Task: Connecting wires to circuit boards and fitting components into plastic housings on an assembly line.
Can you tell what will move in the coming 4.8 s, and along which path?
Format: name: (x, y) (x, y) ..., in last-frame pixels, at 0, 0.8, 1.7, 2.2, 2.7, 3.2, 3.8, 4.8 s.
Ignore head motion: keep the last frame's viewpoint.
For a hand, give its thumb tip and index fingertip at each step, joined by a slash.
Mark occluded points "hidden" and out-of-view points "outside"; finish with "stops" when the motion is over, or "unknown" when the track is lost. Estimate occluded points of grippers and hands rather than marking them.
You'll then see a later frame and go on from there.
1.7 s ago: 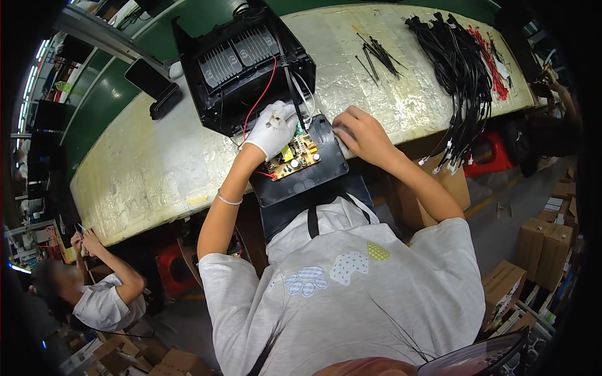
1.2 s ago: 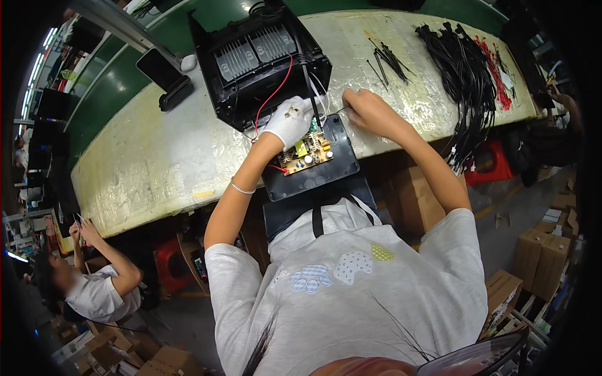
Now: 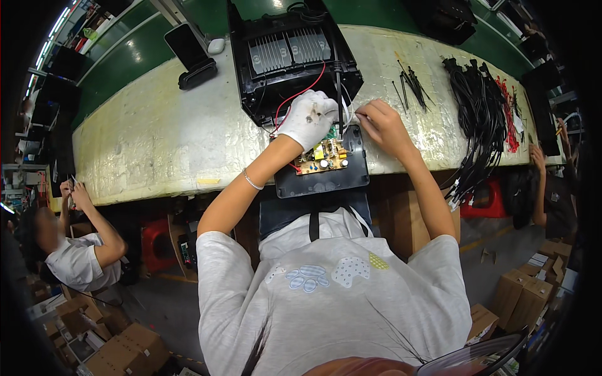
black zip tie: (355, 115) (356, 116) (342, 105) (352, 102) (358, 112) (359, 111) (361, 108) hidden
black cable with white connector: (339, 92) (340, 92) (335, 88) (341, 72) (339, 83) (339, 81) hidden hidden
left hand: (333, 115)/(332, 112) (334, 116)/(328, 114) (332, 110)/(327, 111) (344, 109)/(341, 105) (325, 121)/(348, 110) (337, 123)/(356, 113) (352, 113)/(341, 105) (304, 194)/(303, 183)
right hand: (361, 117)/(362, 113) (363, 119)/(361, 114) (357, 116)/(354, 109) (352, 116)/(349, 108) (362, 114)/(363, 109) (359, 115)/(360, 109) (376, 112)/(377, 111) (334, 122)/(307, 117)

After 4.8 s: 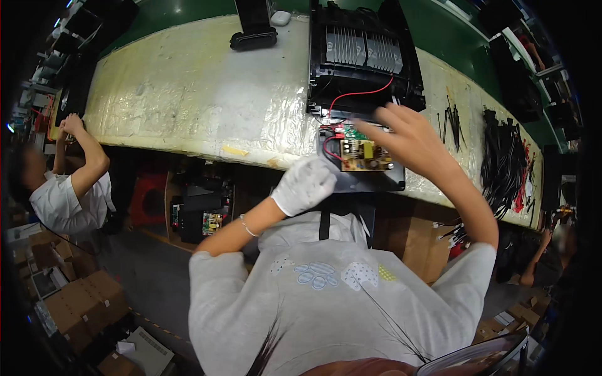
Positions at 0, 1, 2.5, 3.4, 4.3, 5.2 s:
black cover panel with circuit board: (362, 158) (378, 154) (376, 145) (373, 141) stops
left hand: (329, 193)/(332, 182) (352, 157)/(345, 134) (353, 151)/(346, 130) (353, 148)/(351, 129) (349, 151)/(351, 135) (348, 152)/(350, 133)
right hand: (384, 134)/(364, 121) (366, 121)/(358, 106) (372, 117)/(367, 107) (371, 124)/(368, 113) (382, 136)/(369, 126) (372, 124)/(358, 112)

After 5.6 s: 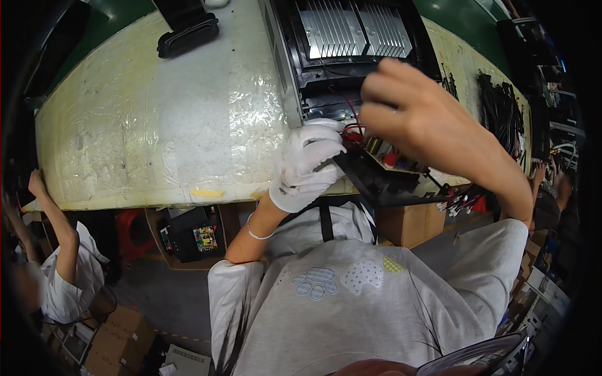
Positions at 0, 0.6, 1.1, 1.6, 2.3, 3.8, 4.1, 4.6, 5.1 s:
black plastic housing with heat sinks: (356, 45) (356, 45) (332, 47) outside outside stops
black cover panel with circuit board: (390, 174) (364, 69) (322, 13) outside outside stops
black plastic housing with heat sinks: hidden (89, 154) (89, 154) (89, 154) (79, 156) (345, 57) (407, 76) stops
black cover panel with circuit board: hidden (47, 158) (47, 158) (47, 158) (49, 152) (357, 8) (397, 195) (343, 170) (350, 160)
left hand: (333, 163)/(340, 146) (358, 80)/(298, 51) (352, 42)/outside outside (40, 163)/(32, 128) outside (312, 180)/(328, 190) (313, 217)/(311, 191) (324, 212)/(308, 178)
right hand: (388, 140)/(381, 126) (473, 84)/(486, 75) (440, 17)/(411, 2) outside (154, 101)/(128, 72) (425, 33)/(404, 18) (418, 154)/(428, 141) (465, 139)/(483, 128) (506, 147)/(512, 145)

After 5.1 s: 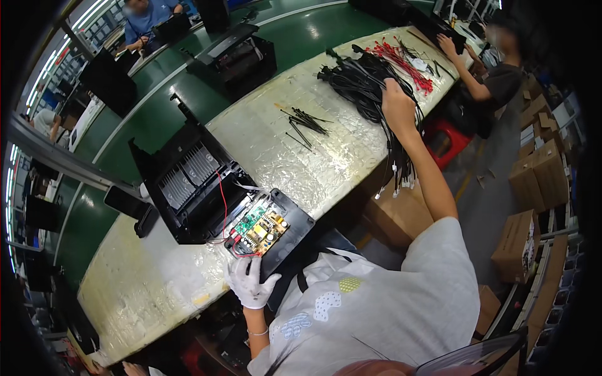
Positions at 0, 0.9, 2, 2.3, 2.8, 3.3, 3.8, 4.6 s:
black zip tie: hidden hidden hidden hidden (286, 131) (283, 144) (270, 175) (252, 200)
black cable with white connector: (390, 99) (243, 205) (237, 186) (235, 183) (235, 182) (253, 185) (253, 179) (240, 176)
left hand: (281, 273)/(253, 259) (94, 185)/(102, 167) (120, 158)/(131, 144) (145, 156)/(154, 144) (146, 136)/(154, 131) (258, 205)/(258, 202) (264, 193)/(262, 188) (251, 204)/(249, 204)
right hand: (381, 92)/(384, 84) (277, 219)/(264, 226) (269, 203)/(277, 203) (273, 205)/(276, 204) (285, 171)/(283, 164) (290, 148)/(294, 142) (272, 175)/(270, 175) (268, 198)/(258, 197)

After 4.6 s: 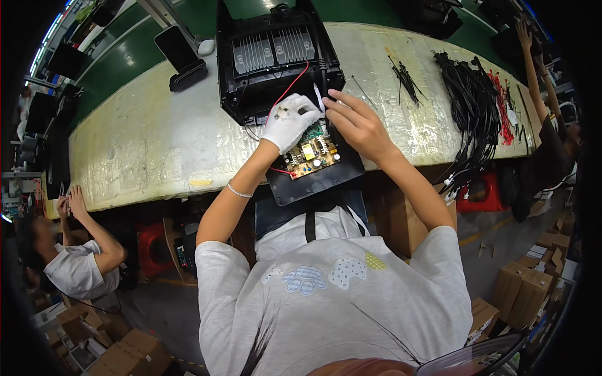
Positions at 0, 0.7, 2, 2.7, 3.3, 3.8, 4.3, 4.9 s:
black cover panel with circuit board: (314, 162) (314, 162) (314, 162) (314, 162) (311, 158) (318, 164) (320, 155) (319, 145)
black zip tie: (325, 113) (342, 109) (345, 106) (349, 112) (340, 103) hidden hidden hidden
left hand: (315, 117)/(312, 116) (320, 121)/(337, 108) (331, 114)/(334, 108) (351, 108)/(329, 91) (308, 205)/(304, 180) (315, 201)/(311, 197) (299, 167)/(280, 143) (295, 146)/(275, 125)
right hand: (338, 121)/(331, 113) (346, 117)/(348, 110) (357, 110)/(357, 109) (358, 114)/(365, 110) (358, 113)/(358, 98) (279, 126)/(276, 120) (288, 132)/(290, 118) (296, 120)/(291, 115)

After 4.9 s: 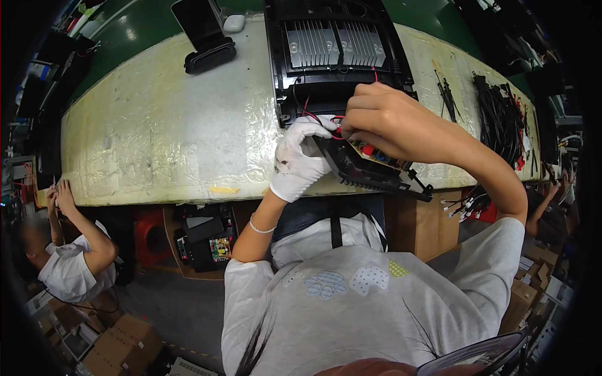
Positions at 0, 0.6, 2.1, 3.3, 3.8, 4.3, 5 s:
black plastic housing with heat sinks: (337, 56) (337, 56) (337, 56) (337, 56) (339, 63) outside outside
black cover panel with circuit board: (374, 165) (371, 165) (370, 165) (385, 128) (349, 32) outside outside
left hand: (344, 159)/(328, 135) (346, 156)/(332, 140) (343, 160)/(336, 140) (333, 108)/(284, 87) (326, 65)/(282, 20) outside (219, 7)/(168, 10)
right hand: (360, 137)/(356, 131) (349, 124)/(340, 115) (367, 138)/(356, 131) (431, 106)/(460, 85) (399, 28)/(395, 20) (377, 14)/(383, 11) (323, 102)/(323, 66)

